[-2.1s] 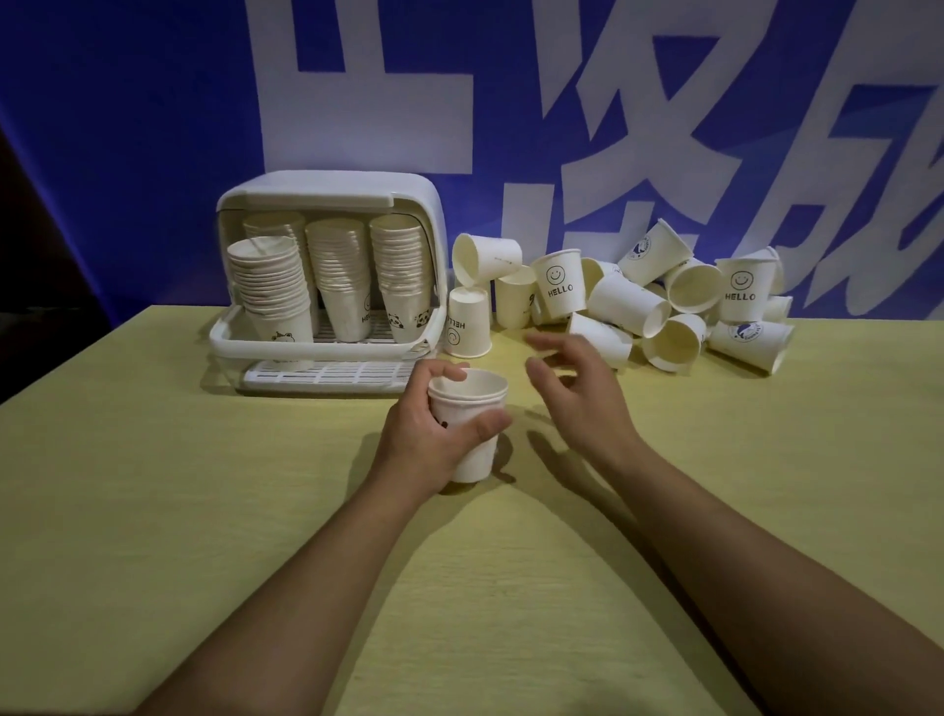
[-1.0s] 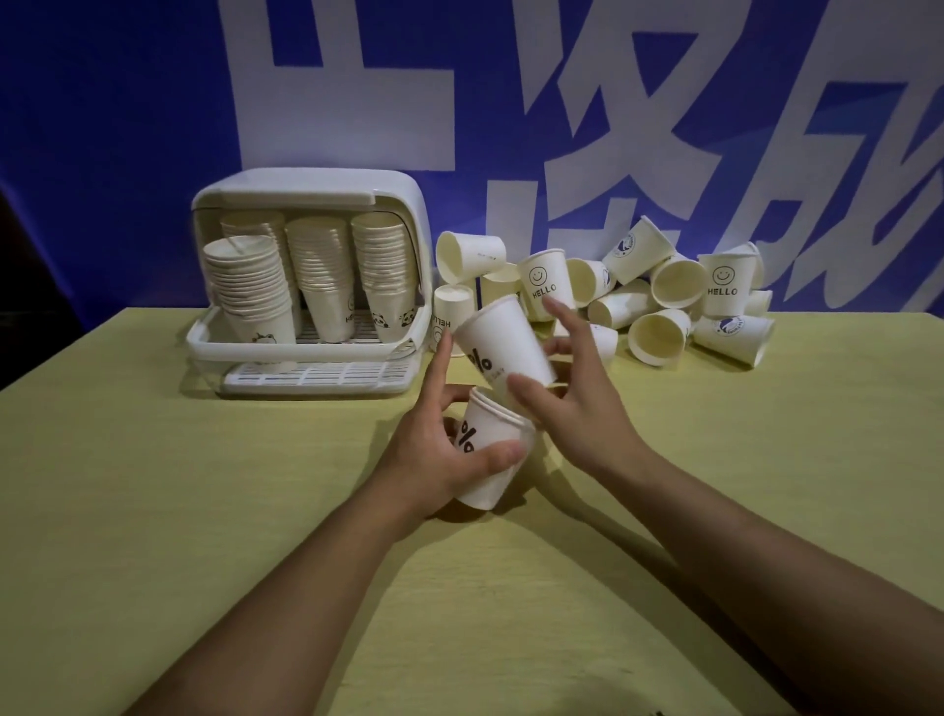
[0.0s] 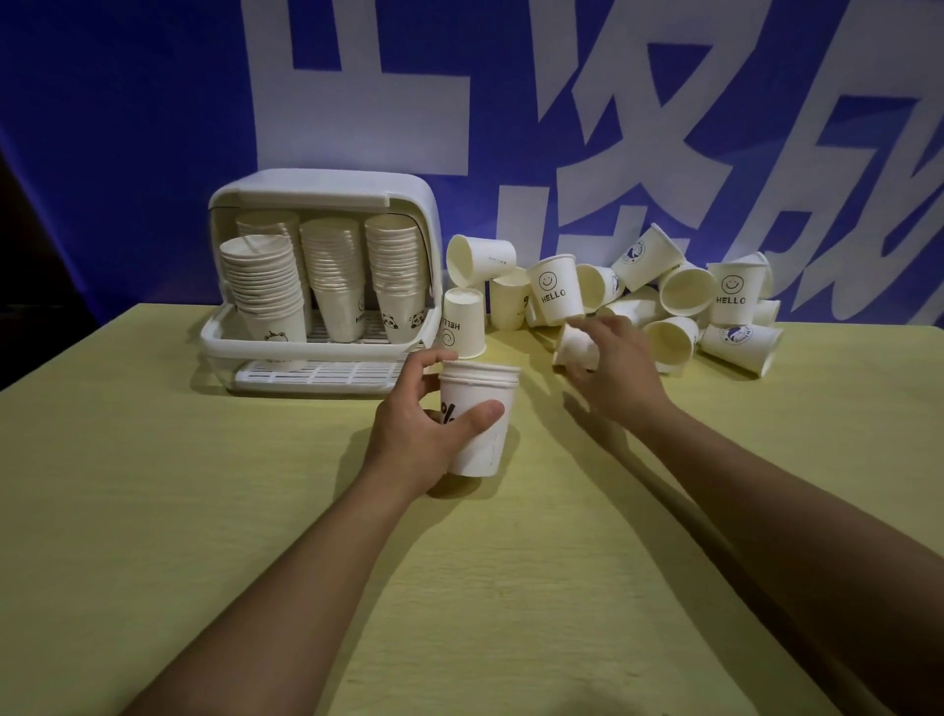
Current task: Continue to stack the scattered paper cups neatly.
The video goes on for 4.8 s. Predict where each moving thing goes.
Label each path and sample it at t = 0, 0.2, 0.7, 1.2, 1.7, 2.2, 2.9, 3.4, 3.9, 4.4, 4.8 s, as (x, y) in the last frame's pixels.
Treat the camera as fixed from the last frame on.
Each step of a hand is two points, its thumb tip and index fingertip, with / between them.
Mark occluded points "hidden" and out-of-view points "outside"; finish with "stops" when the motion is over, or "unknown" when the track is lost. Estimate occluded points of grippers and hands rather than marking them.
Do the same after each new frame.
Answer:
stack of white paper cups with % print: (476, 419) (480, 424) (489, 434) (498, 445) (462, 403) (466, 406) (468, 409) (466, 416) (454, 396) stops
white paper cup with blue logo: (580, 348) (583, 346) (566, 351) (481, 325) hidden hidden hidden hidden hidden hidden hidden
white HELLO smiley paper cup: (556, 288) (556, 288) (556, 288) (556, 288) (556, 288) (535, 322) (529, 322) (481, 348) hidden hidden hidden
left hand: (498, 405)/(457, 353) (501, 410)/(463, 358) (515, 424)/(480, 359) (529, 435)/(453, 325) (487, 387)/(437, 329) (489, 394)/(446, 333) (493, 402)/(449, 334) (501, 407)/(422, 309) (481, 389)/(432, 326) (483, 386)/(431, 319) (483, 387)/(429, 315)
right hand: (569, 365)/(571, 320) (594, 377)/(596, 322) (575, 382)/(568, 338) (505, 360)/(529, 271) (511, 368)/(513, 342) (511, 341)/(561, 289) (501, 321)/(552, 277) (460, 350)/(481, 295) (492, 306)/(497, 264) (486, 300)/(459, 247) (481, 285)/(474, 237)

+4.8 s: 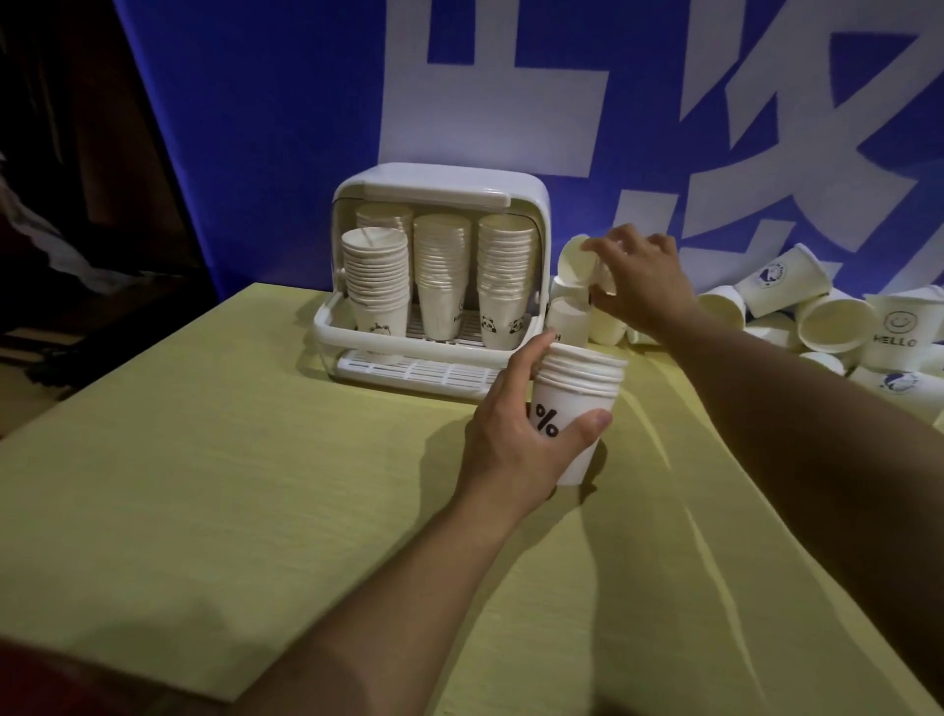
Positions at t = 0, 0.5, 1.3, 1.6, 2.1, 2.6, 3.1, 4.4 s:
stack of white paper cups with % print: (572, 415) (583, 423) (524, 392) (543, 401) (612, 452) (738, 463) (838, 421) (840, 439)
white paper cup with blue logo: (587, 263) (639, 290) hidden hidden hidden hidden hidden hidden
white HELLO smiley paper cup: (566, 322) (566, 322) (566, 322) (567, 322) (638, 331) (868, 366) hidden hidden
white HELLO smiley paper cup: (901, 332) (901, 332) (901, 332) (901, 332) (901, 332) (901, 332) (913, 336) (817, 353)
left hand: (603, 413)/(551, 327) (623, 430)/(548, 317) (560, 384)/(495, 322) (577, 400)/(523, 330) (645, 447)/(588, 342) (778, 458)/(724, 347) (872, 425)/(820, 340) (887, 453)/(816, 338)
right hand: (590, 296)/(589, 244) (640, 282)/(682, 225) (561, 318)/(581, 279) (551, 320)/(583, 277) (646, 329)/(649, 300) (815, 362)/(832, 300) (919, 353)/(940, 330) (888, 365)/(904, 323)

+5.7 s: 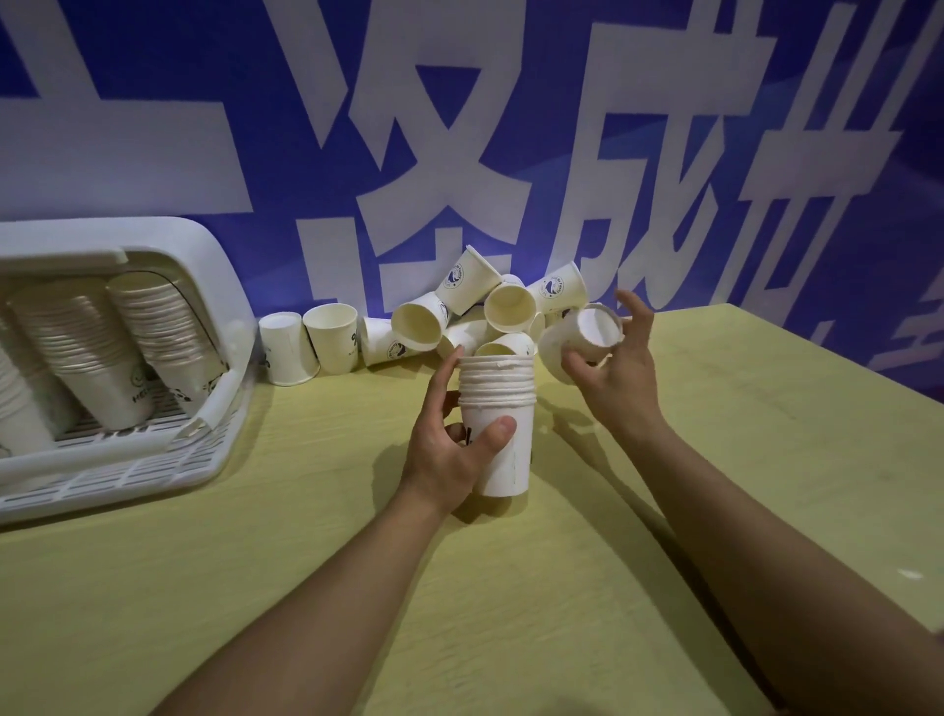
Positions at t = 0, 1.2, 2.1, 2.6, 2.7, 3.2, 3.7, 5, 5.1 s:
stack of white paper cups with % print: (499, 425) (495, 427) (460, 399) (488, 397) (492, 394) (509, 403) (492, 399) (476, 399) (479, 400)
white paper cup with % print: (507, 348) (507, 348) (515, 333) (590, 342) (601, 333) (564, 330) (495, 353) hidden hidden
white paper cup with blue logo: (558, 289) (558, 289) (558, 289) (558, 289) (558, 289) (558, 289) (558, 289) (576, 271) (583, 259)
left hand: (513, 422)/(463, 343) (515, 425)/(458, 342) (472, 394)/(417, 340) (519, 418)/(452, 337) (524, 419)/(462, 337) (528, 436)/(492, 348) (521, 427)/(451, 342) (501, 403)/(429, 337) (508, 405)/(432, 335)
right hand: (561, 349)/(611, 297) (550, 366)/(525, 354) (501, 366)/(521, 314) (583, 332)/(632, 296) (596, 324)/(653, 283) (564, 338)/(615, 287) (525, 365)/(528, 332) (573, 298)/(581, 257) (576, 281)/(600, 242)

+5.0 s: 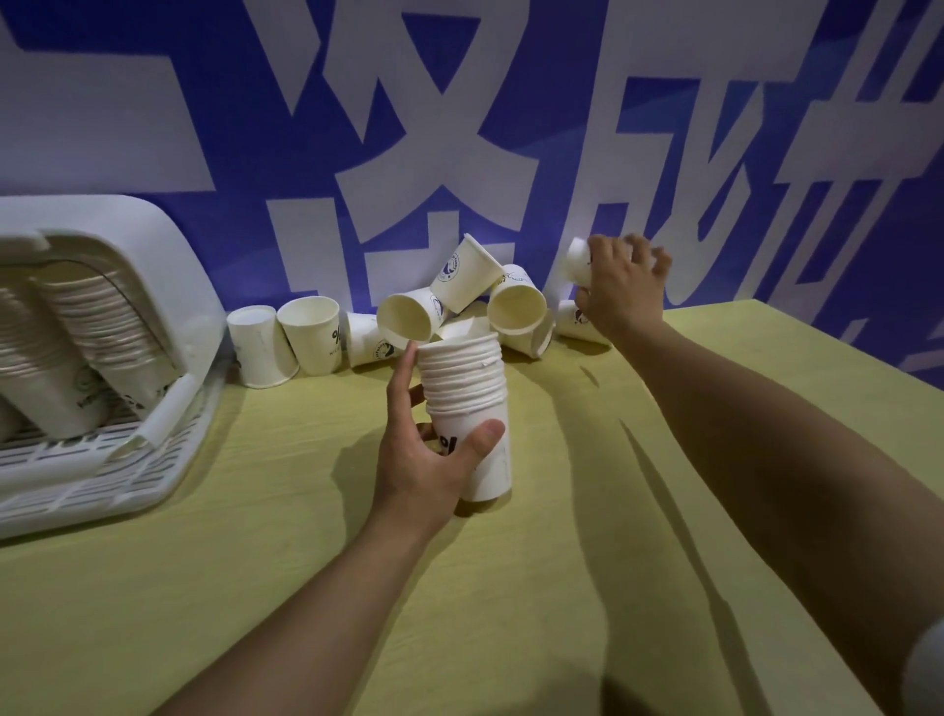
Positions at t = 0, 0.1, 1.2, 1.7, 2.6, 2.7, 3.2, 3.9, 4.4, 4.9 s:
stack of white paper cups with % print: (466, 418) (469, 420) (519, 470) (520, 473) (493, 468) (492, 467) (493, 451) (537, 493) (470, 566) (111, 625)
white paper cup with blue logo: (587, 263) (597, 249) (574, 330) (536, 335) hidden hidden hidden hidden hidden hidden
white paper cup with blue logo: (581, 323) (581, 323) (581, 323) (581, 323) (581, 323) (581, 323) (578, 325) (605, 318) (460, 362) (3, 467)
left hand: (496, 423)/(410, 343) (504, 425)/(414, 341) (552, 487)/(501, 359) (550, 488)/(502, 359) (523, 481)/(459, 358) (520, 478)/(458, 361) (515, 458)/(460, 354) (570, 520)/(519, 366) (524, 593)/(404, 387) (163, 645)/outside
right hand: (584, 293)/(594, 248) (588, 275)/(616, 231) (593, 347)/(635, 324) (566, 366)/(590, 328) (552, 353)/(531, 346) (562, 335)/(555, 324) (571, 337)/(581, 304) (592, 343)/(620, 252) (504, 345)/(501, 323) (140, 431)/(146, 358)

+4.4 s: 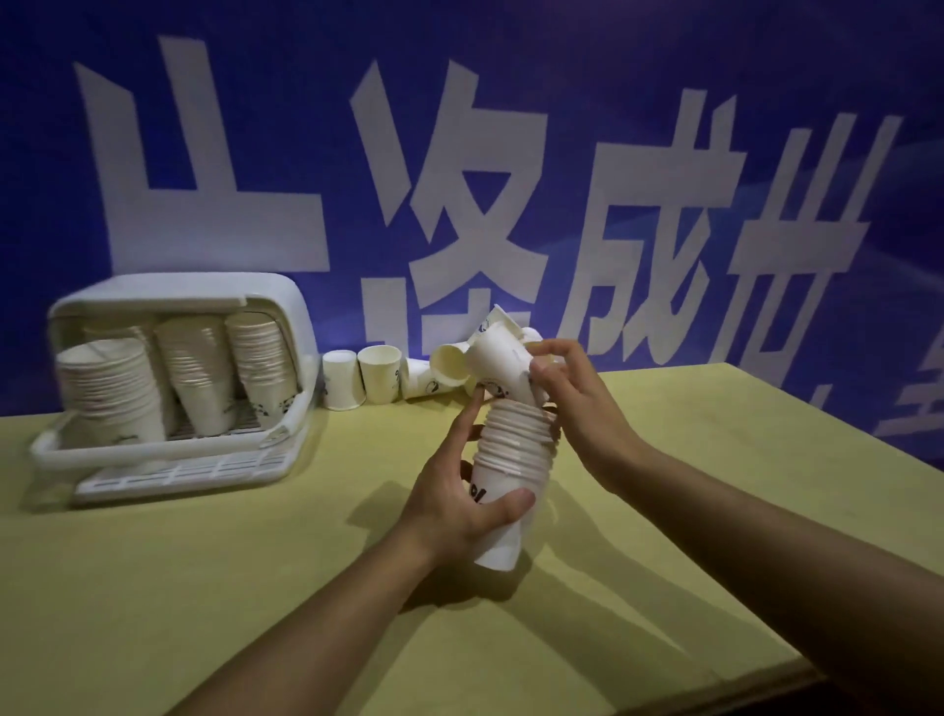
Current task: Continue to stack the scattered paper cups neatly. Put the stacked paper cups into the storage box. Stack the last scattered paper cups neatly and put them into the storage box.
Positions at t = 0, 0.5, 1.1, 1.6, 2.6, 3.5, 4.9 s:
stack of white paper cups with % print: (509, 483) (331, 487) (156, 480) (171, 363) (181, 391) stops
white paper cup with blue logo: (509, 365) (271, 398) hidden hidden hidden hidden hidden
left hand: (540, 490)/(478, 379) (364, 490)/(270, 378) (199, 480)/(73, 386) (204, 367)/(121, 318) (211, 388)/(116, 352) (207, 417)/(93, 346) (381, 495)/(385, 466)
right hand: (530, 362)/(528, 351) (355, 390)/(350, 359) (230, 447)/(228, 421) (259, 475)/(243, 470) (256, 481)/(235, 484) (253, 482)/(232, 486) (386, 384)/(402, 358)

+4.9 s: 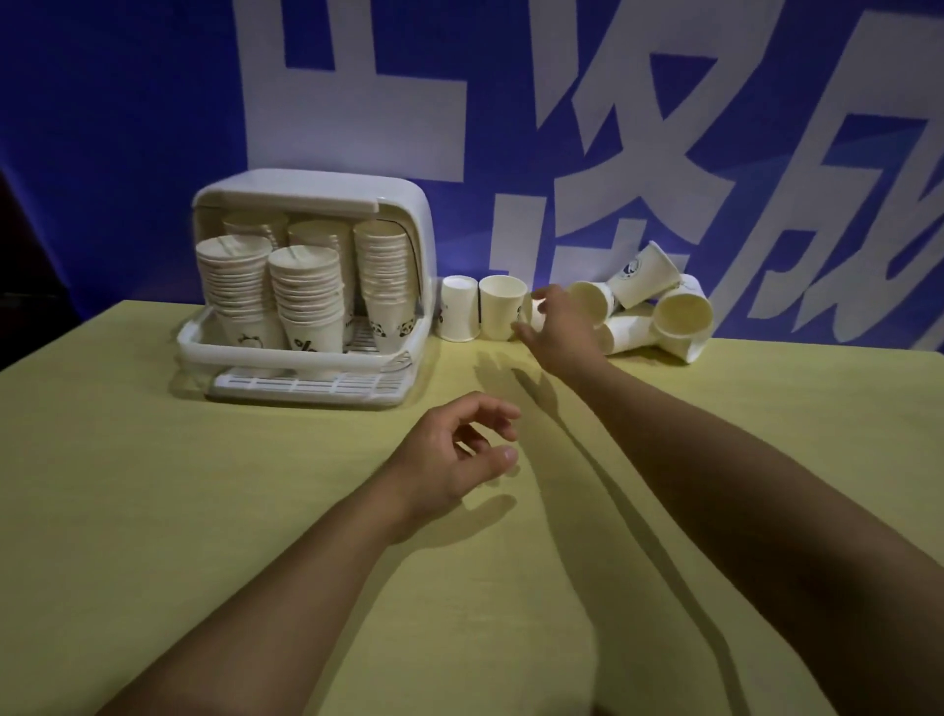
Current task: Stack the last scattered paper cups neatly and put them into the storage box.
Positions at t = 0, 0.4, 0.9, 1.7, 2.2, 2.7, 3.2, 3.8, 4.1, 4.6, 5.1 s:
white paper cup with % print: (501, 306) (495, 304) (500, 312) (488, 419) (591, 447) (604, 434) (571, 403) (573, 399) (598, 426) (618, 455) (594, 423)
white paper cup with Hi cartoon: (683, 309) (683, 309) (683, 309) (659, 366) (662, 338) (617, 353) hidden hidden hidden hidden hidden
white paper cup with % print: (627, 332) (627, 332) (627, 332) (627, 332) (627, 332) (627, 332) (627, 332) (629, 345) (646, 350) (625, 366) hidden
left hand: (515, 453)/(522, 419) (496, 433)/(498, 399) (493, 422)/(467, 361) (524, 453)/(479, 361) (620, 460)/(587, 367) (644, 436)/(582, 352) (612, 413)/(552, 344) (613, 406)/(555, 335) (612, 408)/(587, 345) (641, 443)/(607, 357) (609, 404)/(568, 344)
right hand: (512, 321)/(532, 293) (485, 305)/(523, 267) (494, 316)/(538, 256) (641, 359)/(682, 322) (666, 359)/(718, 310) (630, 365)/(654, 340) (632, 347)/(641, 321) (629, 368)/(621, 322) (638, 350)/(681, 296) (662, 363)/(686, 337) (636, 388)/(620, 369)

